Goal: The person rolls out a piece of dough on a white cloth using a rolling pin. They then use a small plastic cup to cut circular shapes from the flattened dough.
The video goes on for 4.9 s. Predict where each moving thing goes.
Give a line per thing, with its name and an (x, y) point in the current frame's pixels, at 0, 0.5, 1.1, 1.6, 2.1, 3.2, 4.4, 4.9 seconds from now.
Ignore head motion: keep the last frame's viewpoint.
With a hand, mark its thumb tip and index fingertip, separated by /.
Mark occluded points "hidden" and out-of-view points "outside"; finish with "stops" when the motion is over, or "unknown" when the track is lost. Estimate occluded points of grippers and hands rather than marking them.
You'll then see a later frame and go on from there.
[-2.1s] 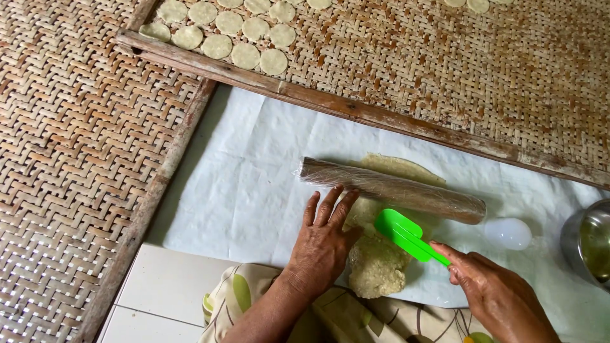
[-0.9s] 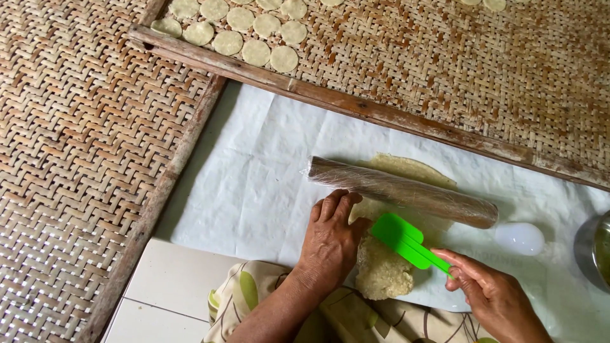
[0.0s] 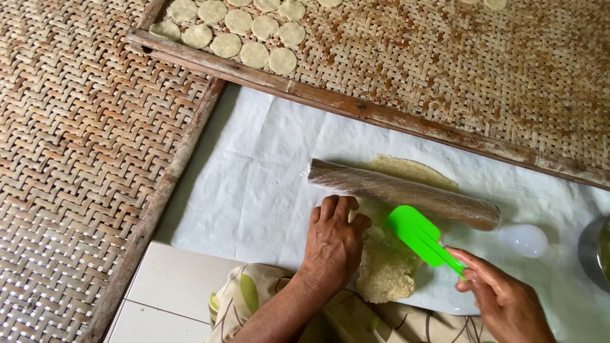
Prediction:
green plastic spatula: (427, 242) (408, 251) (414, 251) (411, 250) (407, 247) (539, 254) stops
left hand: (363, 234)/(366, 221) (367, 235)/(373, 221) (368, 234)/(372, 223) (381, 237)/(366, 225) (360, 235)/(355, 228) (369, 243)/(366, 238) (348, 203)/(356, 190) (350, 203)/(357, 191)
right hand: (474, 282)/(457, 252) (459, 284)/(439, 259) (465, 287)/(443, 259) (464, 290)/(439, 260) (460, 291)/(437, 257) (562, 298)/(581, 275) (525, 323)/(516, 311) outside

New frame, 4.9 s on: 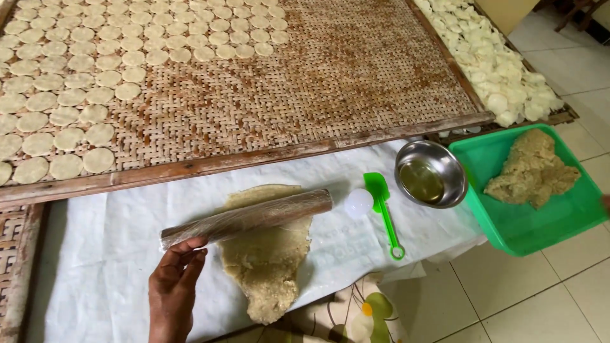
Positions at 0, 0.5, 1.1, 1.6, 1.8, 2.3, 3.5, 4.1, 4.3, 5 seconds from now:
plastic-wrapped wooden rolling pin: (248, 220) (253, 220) (261, 242) (270, 270) (267, 263) (263, 231) (254, 269) (255, 223) (261, 237) (251, 215)
left hand: (200, 258)/(203, 244) (196, 252)/(196, 234) (221, 273)/(207, 232) (200, 267)/(194, 225) (194, 253)/(189, 204) (178, 204)/(181, 153) (204, 302)/(202, 271) (185, 239)/(193, 218) (217, 267)/(203, 237) (197, 190)/(182, 157)
right hand: (581, 223)/(576, 218) (503, 229)/(505, 199) (312, 255)/(298, 215) (303, 247)/(291, 226) (298, 227)/(286, 209) (283, 185)/(278, 170) (293, 269)/(289, 239) (284, 250)/(285, 207) (288, 253)/(288, 214) (264, 178)/(260, 153)

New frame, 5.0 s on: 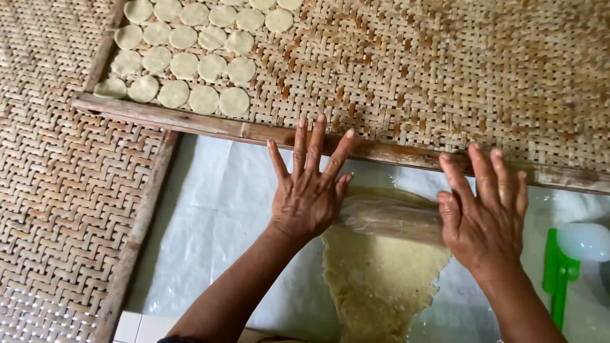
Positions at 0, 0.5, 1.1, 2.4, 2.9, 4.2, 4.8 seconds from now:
green plastic spatula: (559, 276) (559, 276) (559, 276) (545, 271) (450, 215) (533, 215) (572, 265)
plastic-wrapped wooden rolling pin: (391, 217) (400, 217) (390, 275) (405, 283) (382, 276) (390, 283) (376, 283)
left hand: (350, 176)/(348, 133) (361, 169)/(357, 125) (350, 279)/(336, 230) (326, 256)/(325, 228) (318, 255)/(317, 228) stops
right hand: (443, 196)/(448, 157) (450, 193)/(461, 148) (457, 281)/(454, 245) (563, 338)/(560, 287) (471, 274)/(459, 225) (543, 258)/(551, 233) (414, 193)/(413, 191)

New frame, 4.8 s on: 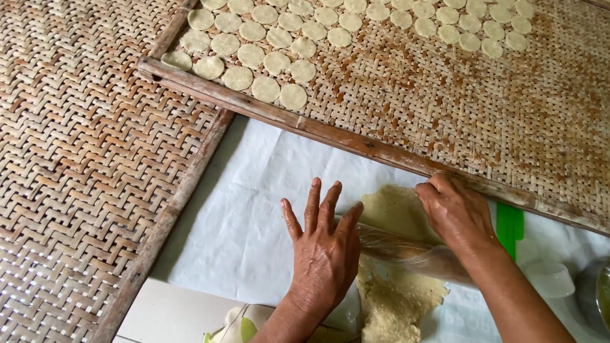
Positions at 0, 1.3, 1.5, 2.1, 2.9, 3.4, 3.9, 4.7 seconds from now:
plastic-wrapped wooden rolling pin: (412, 255) (424, 256) (429, 257) (414, 250) (411, 247) (419, 253) (428, 260) (440, 274)
small scrap of dough: hidden (453, 186) (475, 198) outside outside outside hidden hidden
left hand: (356, 231)/(358, 206) (360, 230)/(365, 204) (362, 235)/(370, 204) (350, 231)/(356, 209) (343, 228)/(349, 211) (352, 235)/(360, 217) (355, 237)/(365, 219) (393, 279)/(406, 249)
right hand: (425, 197)/(424, 195) (472, 192)/(456, 188) (510, 216)/(485, 206) outside outside outside outside (568, 317)/(565, 295)

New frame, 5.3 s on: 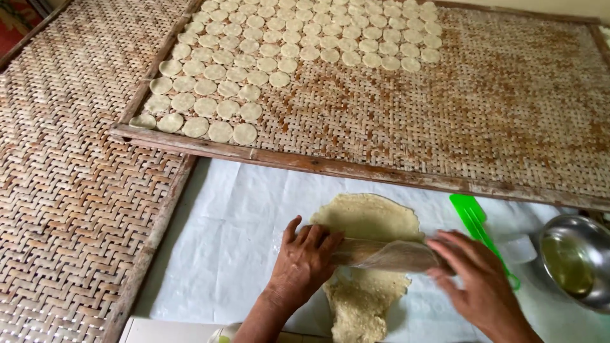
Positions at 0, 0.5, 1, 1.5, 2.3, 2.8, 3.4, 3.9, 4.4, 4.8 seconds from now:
plastic-wrapped wooden rolling pin: (374, 254) (368, 218) (364, 197) (362, 183) (363, 200) (361, 204) (360, 217) (358, 228) (358, 241) (362, 248)
left hand: (331, 261)/(338, 233) (336, 209)/(325, 199) (336, 175)/(332, 141) (338, 152)/(332, 121) (343, 194)/(333, 153) (334, 156)/(332, 125) (332, 179)/(324, 144) (320, 201)/(322, 160) (322, 224)/(321, 188) (329, 200)/(325, 167)
right hand: (432, 275)/(430, 240) (393, 239)/(396, 205) (402, 187)/(402, 156) (393, 161)/(399, 134) (392, 203)/(397, 170) (381, 173)/(386, 143) (384, 193)/(386, 163) (384, 213)/(386, 182) (390, 234)/(388, 202) (389, 218)/(390, 186)

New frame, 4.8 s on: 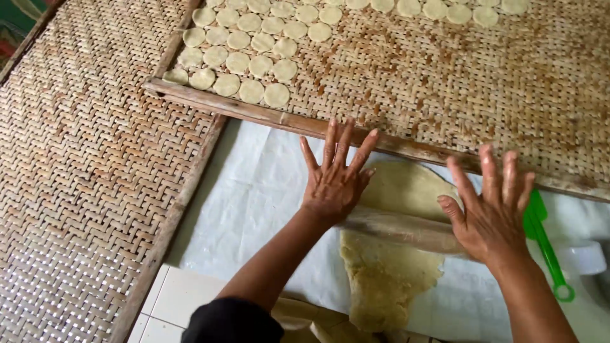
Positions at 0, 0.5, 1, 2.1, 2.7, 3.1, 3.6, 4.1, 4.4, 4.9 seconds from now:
plastic-wrapped wooden rolling pin: (404, 230) (398, 233) (394, 242) (392, 220) (390, 239) (392, 275) (399, 205) (405, 185) (401, 218) (400, 242)
left hand: (373, 171)/(372, 132) (355, 180)/(355, 139) (351, 195)/(350, 155) (349, 168)/(353, 131) (349, 203)/(341, 162) (347, 249)/(338, 211) (369, 157)/(366, 117) (364, 121)/(370, 82) (368, 190)/(357, 153) (369, 211)/(354, 166)
right hand: (445, 201)/(454, 160) (437, 212)/(447, 173) (432, 229)/(445, 187) (433, 194)/(441, 160) (430, 228)/(438, 195) (438, 295)/(450, 257) (447, 183)/(460, 149) (447, 153)/(463, 112) (443, 211)/(454, 178) (447, 238)/(461, 199)

